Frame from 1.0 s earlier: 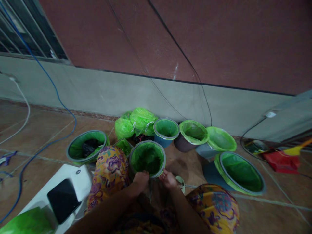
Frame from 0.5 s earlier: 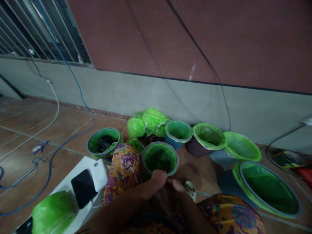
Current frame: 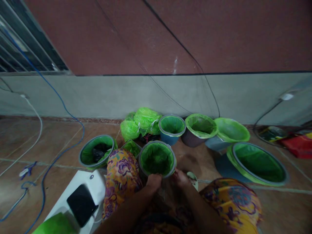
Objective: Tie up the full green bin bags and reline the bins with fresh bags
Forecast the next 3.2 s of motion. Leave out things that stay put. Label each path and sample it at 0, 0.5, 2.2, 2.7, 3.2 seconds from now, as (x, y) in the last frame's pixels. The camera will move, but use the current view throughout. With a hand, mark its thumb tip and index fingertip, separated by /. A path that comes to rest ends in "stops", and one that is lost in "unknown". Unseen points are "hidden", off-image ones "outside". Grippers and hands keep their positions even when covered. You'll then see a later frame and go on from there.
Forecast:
small grey bin with green liner: (157, 161) (155, 157) (158, 163) (159, 163) (163, 156)
left hand: (158, 179)/(160, 180) (157, 178)/(157, 177) (161, 181)/(162, 181) (161, 185)/(162, 184) (151, 159)/(151, 150)
right hand: (172, 167)/(172, 169) (169, 163)/(170, 164) (174, 161)/(177, 166) (178, 160)/(175, 162) (177, 158)/(180, 152)

